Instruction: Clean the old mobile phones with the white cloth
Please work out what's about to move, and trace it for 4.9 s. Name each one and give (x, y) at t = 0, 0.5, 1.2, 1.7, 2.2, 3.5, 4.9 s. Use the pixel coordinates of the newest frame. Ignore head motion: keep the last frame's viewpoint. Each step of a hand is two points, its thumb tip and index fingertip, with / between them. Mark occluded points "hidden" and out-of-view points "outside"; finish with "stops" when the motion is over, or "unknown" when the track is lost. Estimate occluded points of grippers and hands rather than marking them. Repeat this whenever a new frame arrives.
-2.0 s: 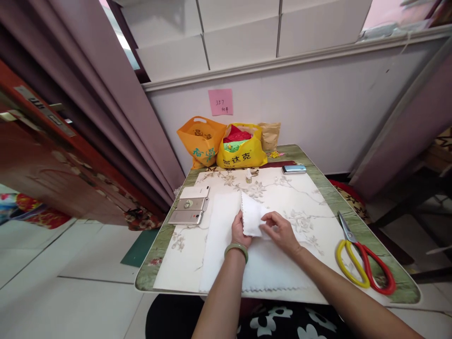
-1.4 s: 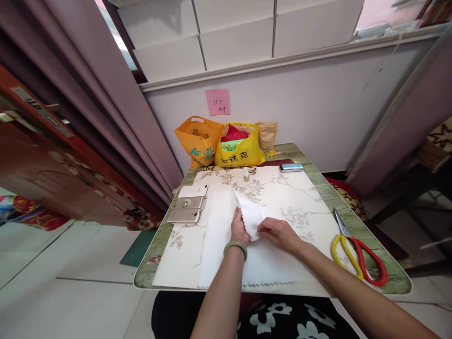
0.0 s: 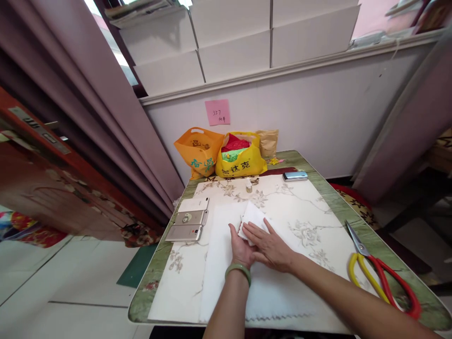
white keypad mobile phone: (244, 232) (248, 232) (251, 230) (253, 233) (256, 236) hidden hidden
left hand: (234, 223)/(249, 220) (235, 223)/(249, 219) (244, 224)/(249, 217) (241, 222)/(251, 215) (245, 223)/(254, 218) (237, 224)/(249, 221) (236, 224)/(253, 221)
right hand: (249, 259)/(242, 230) (257, 265)/(249, 237) (271, 209)/(277, 219) (235, 223)/(234, 206) (241, 198)/(247, 186) (245, 251)/(240, 226) (247, 247)/(241, 225)

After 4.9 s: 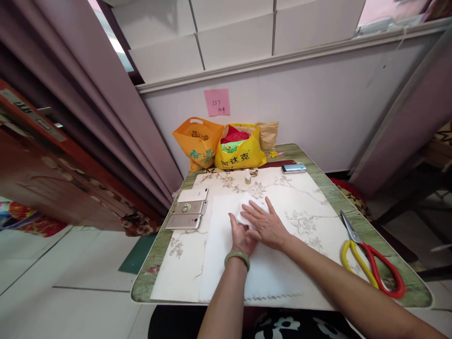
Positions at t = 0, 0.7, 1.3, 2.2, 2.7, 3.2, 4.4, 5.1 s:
white cloth: (257, 254) (254, 259) (258, 253) (263, 246) (266, 244) (262, 240) (259, 244) (255, 250)
white keypad mobile phone: hidden hidden (253, 228) (258, 220) (259, 207) (245, 196) (238, 196) (241, 218)
left hand: (233, 213)/(250, 211) (230, 215)/(247, 212) (247, 212)/(248, 208) (253, 208)/(253, 207) (253, 193)/(254, 206) (230, 190)/(237, 194) (232, 194)/(238, 198) (232, 209)/(243, 206)
right hand: (244, 235)/(239, 214) (246, 244)/(243, 219) (255, 213)/(252, 207) (261, 198)/(258, 204) (263, 195)/(258, 206) (260, 196)/(258, 208) (255, 202)/(252, 212) (246, 212)/(245, 206)

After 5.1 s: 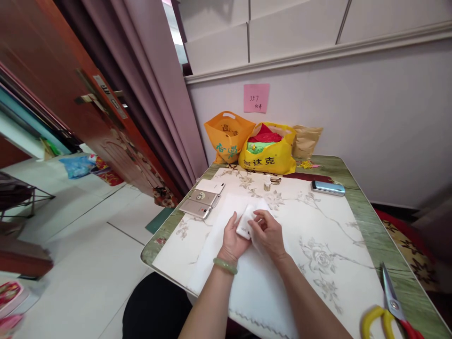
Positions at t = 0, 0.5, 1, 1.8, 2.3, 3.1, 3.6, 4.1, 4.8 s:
white keypad mobile phone: (246, 224) (247, 227) (246, 229) (255, 231) (253, 231) (254, 232) (252, 229) (254, 231) (244, 224)
left hand: (239, 212)/(252, 212) (235, 210)/(253, 215) (235, 211)/(252, 217) (256, 229)/(262, 217) (253, 222)/(257, 216) (256, 223)/(259, 217) (251, 222)/(262, 220) (251, 222)/(257, 223) (244, 216)/(250, 213)
right hand: (253, 220)/(254, 214) (257, 219)/(257, 217) (254, 220)/(254, 220) (269, 211)/(266, 208) (259, 217)/(255, 213) (264, 215)/(260, 214) (267, 212)/(264, 216) (278, 209)/(274, 212) (246, 233)/(245, 232)

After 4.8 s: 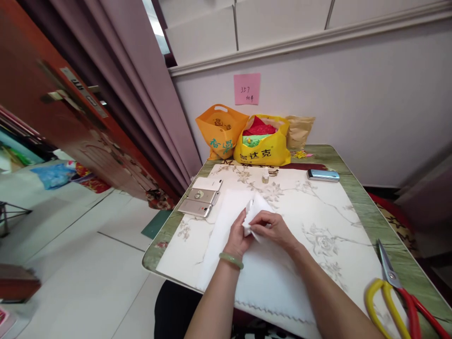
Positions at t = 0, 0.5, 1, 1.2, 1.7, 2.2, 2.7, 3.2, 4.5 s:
white keypad mobile phone: (248, 218) (257, 223) (244, 209) (244, 209) (247, 213) (253, 218) (244, 221) (258, 226) (259, 229)
left hand: (247, 210)/(252, 207) (258, 216)/(263, 213) (240, 210)/(239, 203) (242, 211)/(238, 202) (244, 213)/(243, 203) (242, 209)/(247, 209) (240, 210)/(248, 210) (255, 212)/(264, 214) (265, 224)/(269, 221)
right hand: (251, 227)/(250, 227) (272, 205)/(272, 205) (272, 203)/(272, 204) (268, 206)/(268, 206) (261, 212)/(258, 205) (286, 197)/(282, 194) (251, 230)/(249, 220) (263, 210)/(264, 211) (267, 205)/(261, 209)

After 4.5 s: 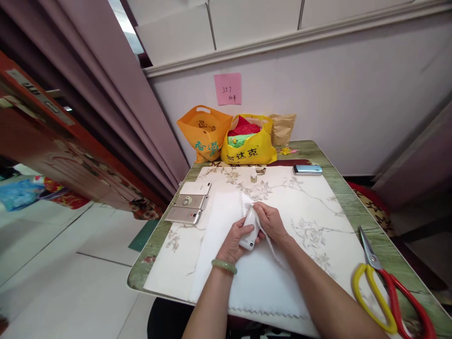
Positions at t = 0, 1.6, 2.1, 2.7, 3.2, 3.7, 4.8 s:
white cloth: (253, 260) (259, 256) (264, 252) (263, 250) (260, 252) stops
white keypad mobile phone: (250, 231) (252, 221) (265, 218) (260, 220) (252, 202) (260, 217) (262, 216)
left hand: (255, 225)/(260, 221) (253, 216)/(252, 212) (268, 213)/(265, 217) (262, 205)/(259, 214) (245, 193)/(249, 205) (257, 201)/(254, 214) (267, 229)/(264, 224)
right hand: (256, 206)/(251, 211) (278, 196)/(265, 197) (267, 197)/(262, 202) (262, 197)/(255, 201) (260, 201)/(256, 211) (266, 200)/(261, 212) (278, 193)/(271, 203)

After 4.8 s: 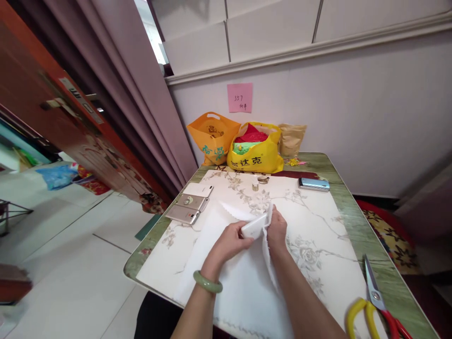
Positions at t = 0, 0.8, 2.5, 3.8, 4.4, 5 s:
white cloth: (246, 266) (254, 268) hidden (242, 274) stops
white keypad mobile phone: (254, 227) (255, 218) (244, 227) (238, 232) (242, 230) (234, 236)
left hand: (256, 241)/(255, 236) (257, 220)/(256, 233) (248, 228)/(247, 218) (225, 222)/(241, 218) (231, 223)/(241, 219) (231, 223)/(241, 223)
right hand: (274, 206)/(267, 215) (269, 205)/(257, 211) unknown

